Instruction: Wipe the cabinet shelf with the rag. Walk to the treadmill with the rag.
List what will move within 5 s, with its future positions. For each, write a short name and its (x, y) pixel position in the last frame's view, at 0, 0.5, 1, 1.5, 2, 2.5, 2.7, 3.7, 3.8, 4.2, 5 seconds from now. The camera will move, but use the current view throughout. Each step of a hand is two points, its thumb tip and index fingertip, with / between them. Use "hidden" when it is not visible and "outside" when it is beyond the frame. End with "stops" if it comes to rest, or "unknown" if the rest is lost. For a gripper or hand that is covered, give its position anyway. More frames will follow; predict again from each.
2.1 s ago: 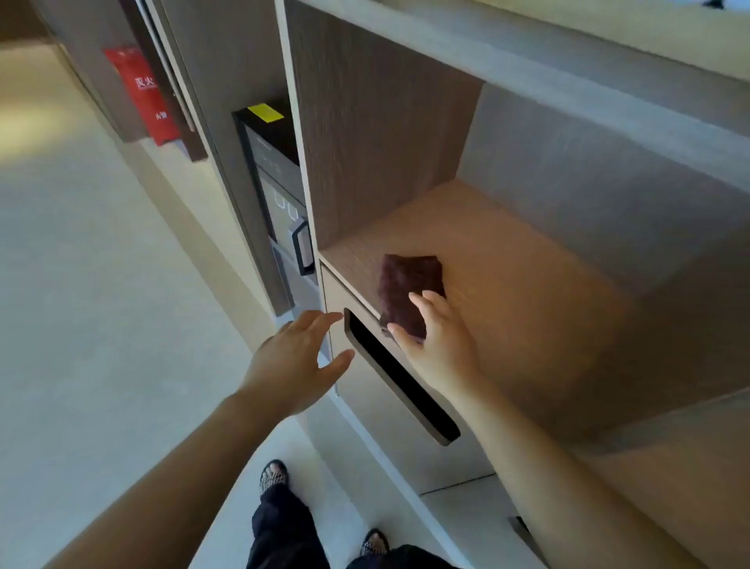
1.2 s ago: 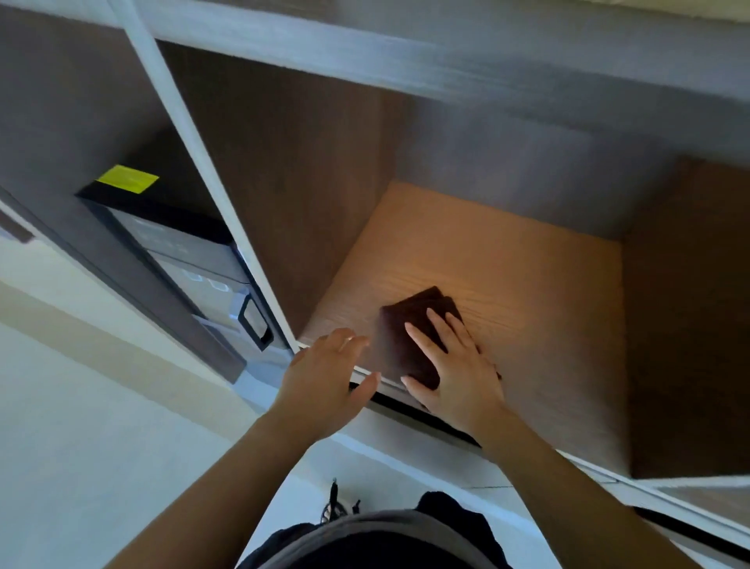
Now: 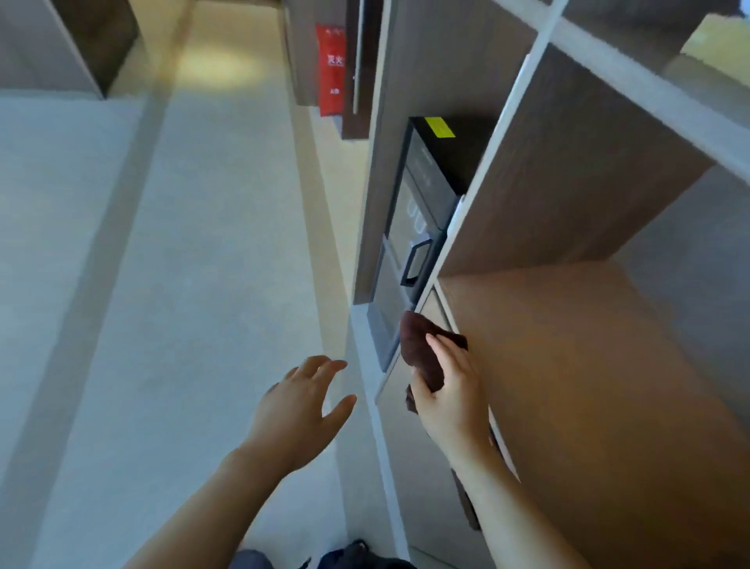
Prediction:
dark brown rag: (429, 355) outside hidden hidden hidden hidden hidden hidden hidden hidden hidden
left hand: (356, 390)/(348, 354) outside unknown
right hand: (415, 372)/(428, 339) outside unknown

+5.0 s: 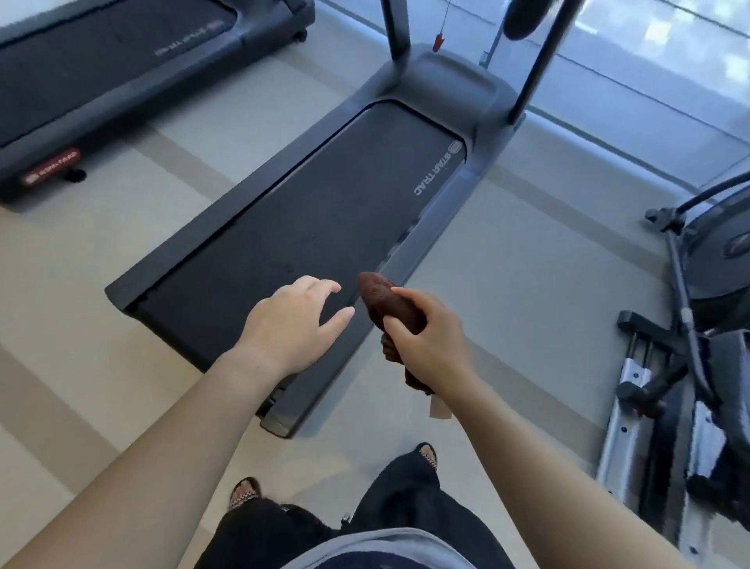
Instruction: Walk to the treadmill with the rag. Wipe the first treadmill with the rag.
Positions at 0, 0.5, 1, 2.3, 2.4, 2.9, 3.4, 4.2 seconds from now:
dark brown rag: (396, 318) (410, 236) (359, 218) (404, 171) (406, 165) (431, 141) (417, 127) (412, 121)
left hand: (349, 304)/(340, 281) (380, 239)/(362, 231) (341, 220)/(330, 215) (396, 176)/(388, 172) (399, 170)/(392, 166) (418, 148)/(411, 143) (413, 143)/(403, 136) (404, 134)/(396, 127)
right hand: (389, 318)/(386, 294) (406, 235)/(394, 222) (356, 219)/(350, 211) (406, 177)/(399, 170) (409, 169)/(402, 162) (431, 145)/(426, 135) (413, 133)/(409, 122) (408, 126)/(405, 115)

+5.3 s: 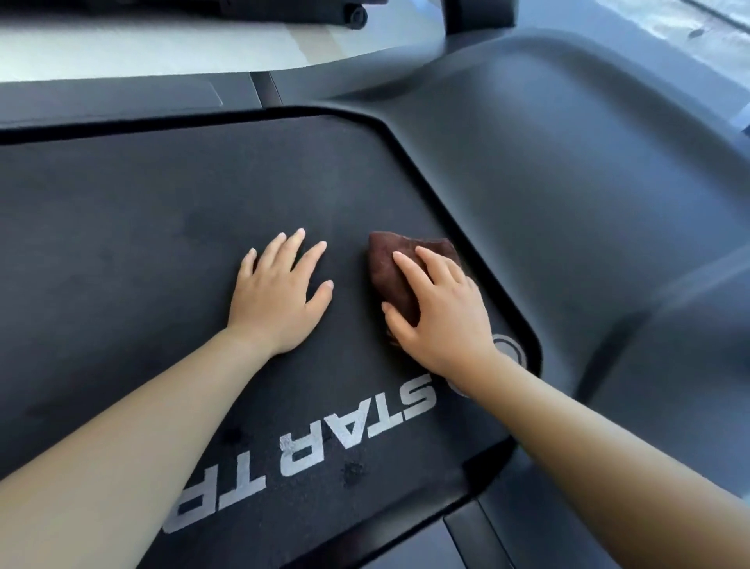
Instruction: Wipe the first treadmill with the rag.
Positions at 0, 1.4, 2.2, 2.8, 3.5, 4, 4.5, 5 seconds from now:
dark brown rag: (412, 279) (348, 300) (305, 278) (298, 149) (300, 181) (264, 233) (266, 321) (265, 280)
left hand: (325, 279)/(318, 238) (268, 356)/(281, 310) (227, 320)/(236, 274) (250, 199)/(247, 170) (236, 209)/(237, 181) (176, 315)/(181, 271) (173, 323)/(176, 276) (176, 320)/(179, 278)
right hand: (387, 305)/(399, 254) (317, 324)/(328, 271) (280, 302)/(286, 253) (275, 159)/(282, 123) (277, 199)/(283, 160) (230, 249)/(241, 203) (231, 359)/(245, 297) (219, 298)/(230, 242)

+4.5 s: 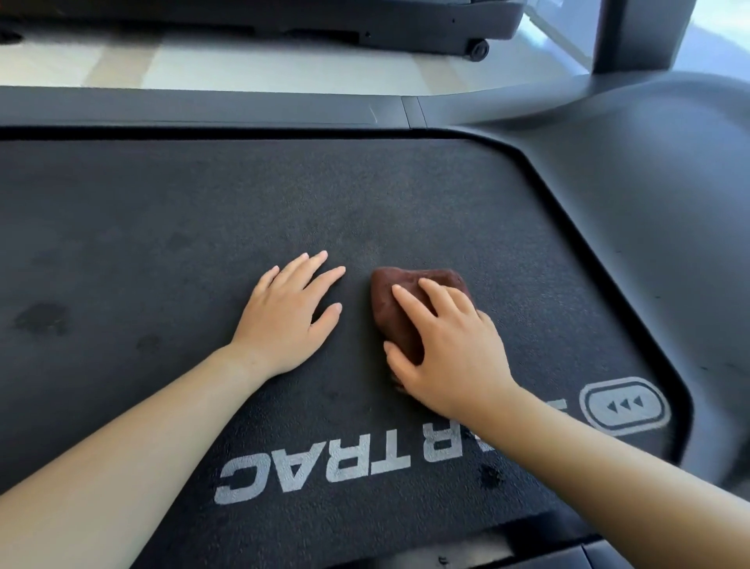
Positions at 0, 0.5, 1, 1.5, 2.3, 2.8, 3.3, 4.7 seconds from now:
dark brown rag: (420, 317) (414, 280) (421, 335) (425, 372) (392, 358) (372, 331) (380, 214) (335, 197)
left hand: (335, 303)/(340, 263) (337, 301)/(342, 266) (327, 329)/(333, 288) (335, 379)/(331, 318) (308, 377)/(306, 319) (287, 302)/(281, 258) (317, 265)/(312, 226) (284, 236)/(276, 204)
right hand: (388, 344)/(401, 292) (375, 289)/(388, 242) (389, 359)/(401, 303) (394, 387)/(408, 331) (354, 369)/(374, 316) (339, 342)/(355, 294) (347, 212)/(362, 181) (306, 200)/(313, 166)

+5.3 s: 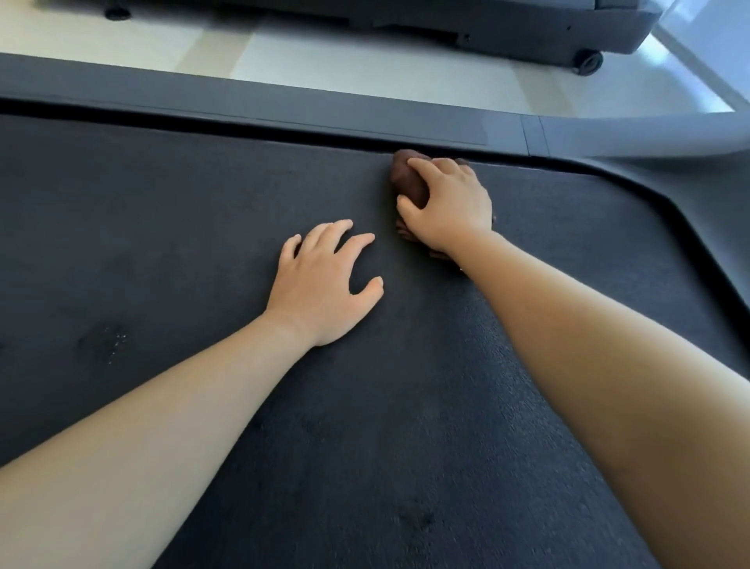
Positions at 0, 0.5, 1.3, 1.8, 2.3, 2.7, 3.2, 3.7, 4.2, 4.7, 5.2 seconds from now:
dark brown rag: (431, 194) (424, 350) (383, 186) (391, 255) (350, 415) (352, 243) (342, 166) (317, 324) outside (263, 383) (266, 310)
left hand: (379, 277)/(370, 234) (323, 338)/(327, 288) (317, 290)/(312, 241) (310, 289)/(305, 245) (254, 323)/(258, 276) (283, 257)/(279, 214) (285, 241)/(270, 196) (231, 360)/(230, 302) (147, 444)/(172, 374) (139, 443)/(153, 368) (137, 440)/(148, 366)
right hand: (400, 196)/(413, 162) (386, 375)/(397, 312) (349, 180)/(362, 148) (353, 264)/(367, 219) (297, 437)/(320, 364) (309, 241)/(330, 201) (308, 167)/(324, 137) (270, 351)/(290, 291) outside/(217, 498) (201, 389)/(244, 328) (209, 315)/(238, 266)

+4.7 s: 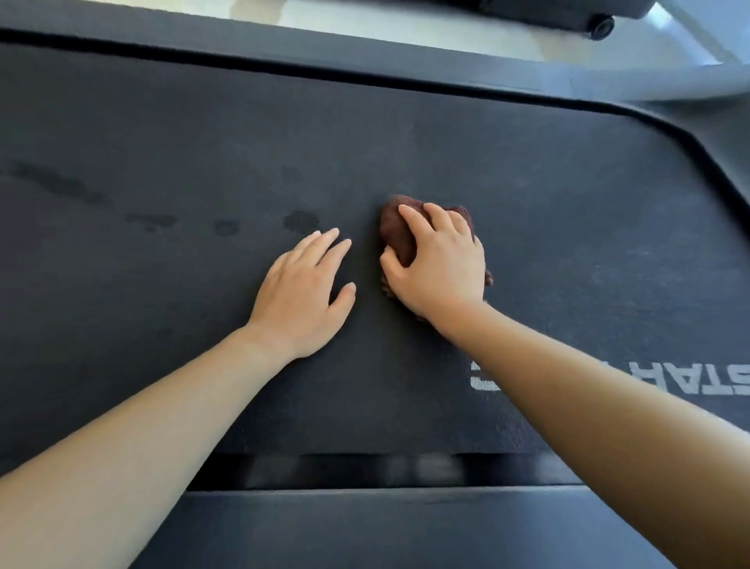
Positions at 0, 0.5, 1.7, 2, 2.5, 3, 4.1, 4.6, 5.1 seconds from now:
dark brown rag: (425, 244) (410, 202) (372, 182) (371, 219) (361, 255) (377, 147) (356, 205) (315, 243) (289, 260)
left hand: (350, 281)/(347, 236) (347, 280)/(342, 235) (302, 249)/(309, 210) (297, 252)/(304, 214) (291, 257)/(299, 217) (305, 149)/(301, 129) (282, 223)/(284, 188) (207, 304)/(217, 253) (182, 315)/(197, 268)
right hand: (387, 246)/(404, 210) (376, 203)/(386, 171) (340, 180)/(354, 147) (337, 223)/(352, 182) (327, 264)/(338, 218) (346, 139)/(358, 110) (337, 221)/(335, 182) (297, 260)/(290, 216) (271, 274)/(267, 229)

